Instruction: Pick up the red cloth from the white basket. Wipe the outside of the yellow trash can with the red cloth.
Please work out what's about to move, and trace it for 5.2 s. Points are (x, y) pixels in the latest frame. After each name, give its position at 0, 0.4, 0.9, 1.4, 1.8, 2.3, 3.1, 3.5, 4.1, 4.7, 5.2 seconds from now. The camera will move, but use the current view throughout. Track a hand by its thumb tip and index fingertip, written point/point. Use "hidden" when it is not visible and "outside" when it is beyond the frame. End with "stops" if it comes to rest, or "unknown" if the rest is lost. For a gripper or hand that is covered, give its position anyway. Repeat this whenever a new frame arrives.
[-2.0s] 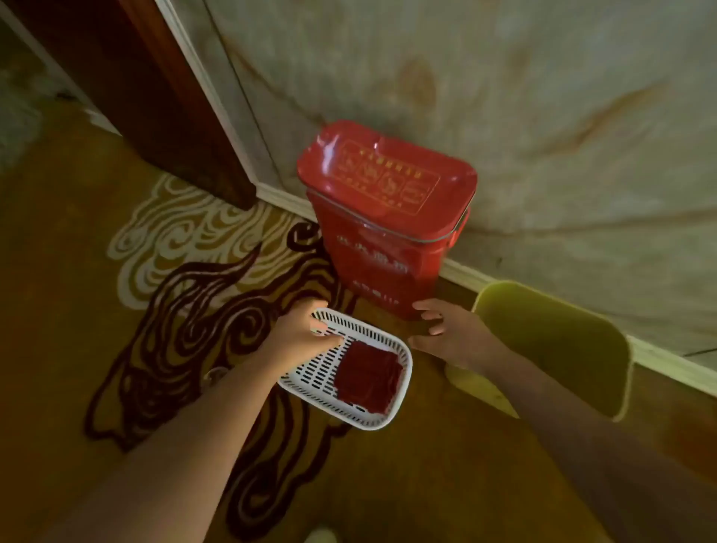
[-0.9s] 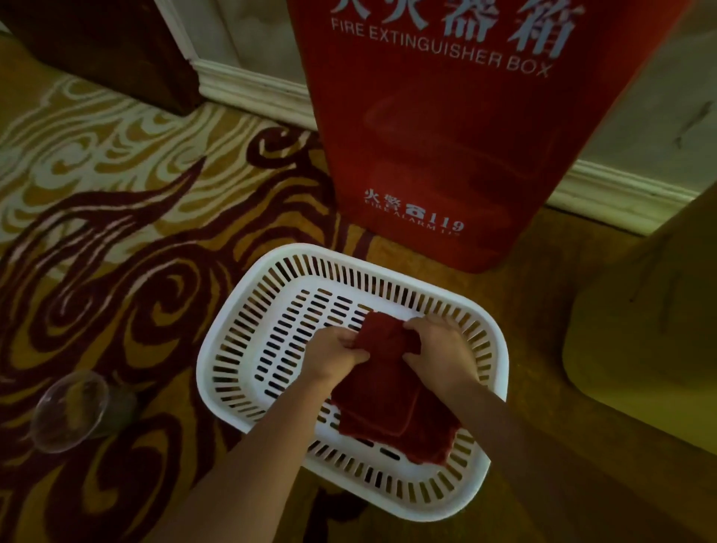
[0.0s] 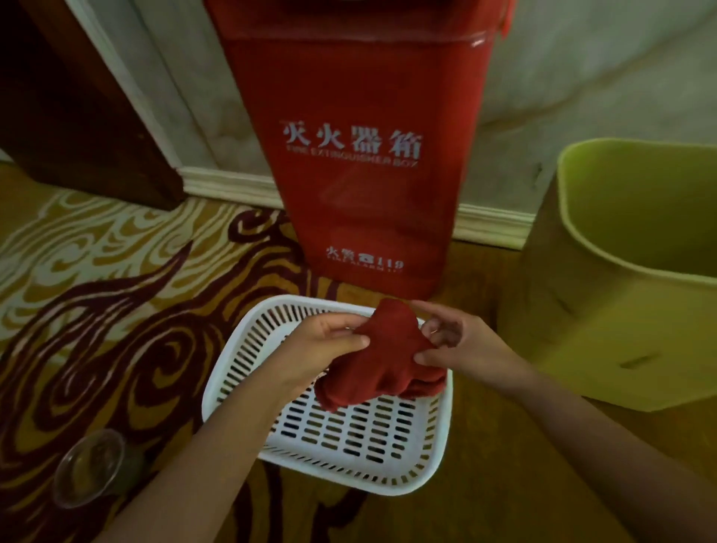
red cloth: (383, 360) (509, 396) outside outside outside outside outside outside outside outside outside
yellow trash can: (622, 274) (622, 274) (622, 274) (626, 270) (600, 299) (581, 289) (581, 288) (575, 272) (597, 280) (631, 277) (654, 275)
left hand: (368, 341)/(378, 323) (466, 349)/(491, 335) (688, 361)/(709, 333) outside outside (698, 186)/(689, 176) (650, 192)/(705, 155) (653, 180)/(687, 147) outside outside outside
right hand: (411, 362)/(402, 312) (553, 403)/(505, 358) outside outside outside outside (707, 189)/outside outside outside outside outside

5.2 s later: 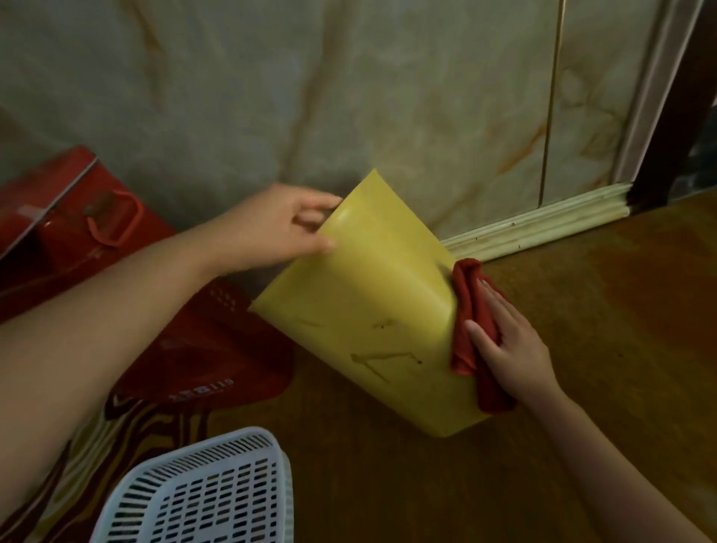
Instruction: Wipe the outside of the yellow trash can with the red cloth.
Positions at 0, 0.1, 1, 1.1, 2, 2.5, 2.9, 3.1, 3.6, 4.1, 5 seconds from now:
red cloth: (476, 334) (475, 334) (499, 271) (440, 253) (409, 256) (451, 272) (464, 329) (470, 331) (402, 291) (455, 336) (466, 294)
yellow trash can: (379, 311) (374, 313) (396, 262) (398, 264) (385, 277) (371, 286) (349, 316) (354, 311) (363, 305) (355, 289) (380, 291)
left hand: (335, 249)/(357, 201) (307, 275)/(347, 212) (362, 236)/(380, 224) (361, 229)/(378, 219) (335, 256)/(350, 251) (369, 242)/(383, 237) (351, 228)/(360, 230) (369, 287)/(383, 237) (342, 271)/(365, 232) (336, 246)/(346, 224) (430, 244)/(416, 246)
right hand: (463, 319)/(475, 273) (466, 309)/(475, 269) (471, 241)/(487, 206) (394, 243)/(405, 193) (370, 242)/(376, 191) (435, 250)/(449, 206) (423, 326)/(455, 281) (474, 312)/(486, 296) (351, 295)/(368, 240) (421, 309)/(447, 282) (417, 293)/(462, 248)

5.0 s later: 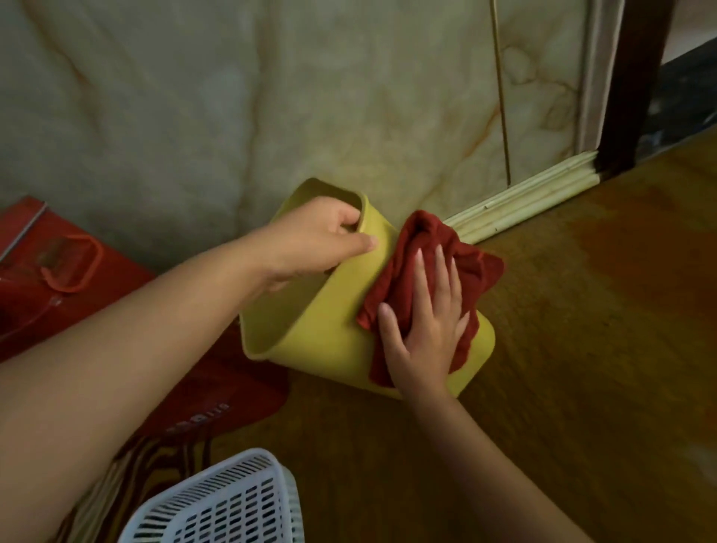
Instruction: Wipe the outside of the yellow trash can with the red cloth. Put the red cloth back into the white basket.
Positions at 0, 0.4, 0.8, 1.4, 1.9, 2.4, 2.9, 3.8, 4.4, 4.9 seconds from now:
red cloth: (428, 291) (413, 265) (461, 301) (377, 319) (419, 369) (419, 444) outside outside outside outside
yellow trash can: (353, 297) (362, 277) (349, 265) (300, 339) (308, 336) (301, 347) stops
left hand: (383, 246)/(375, 249) (343, 282)/(323, 302) (350, 250)/(342, 262) (354, 299)/(357, 318) (375, 316)/(381, 313) (290, 410)/(289, 363) (357, 523)/(354, 517) outside outside outside
right hand: (379, 297)/(418, 246) (362, 272)/(393, 218) (450, 268)/(464, 257) (363, 308)/(363, 267) (407, 355)/(415, 325) (413, 456)/(414, 409) outside/(341, 493) outside/(163, 531) outside/(198, 529) outside/(111, 539)

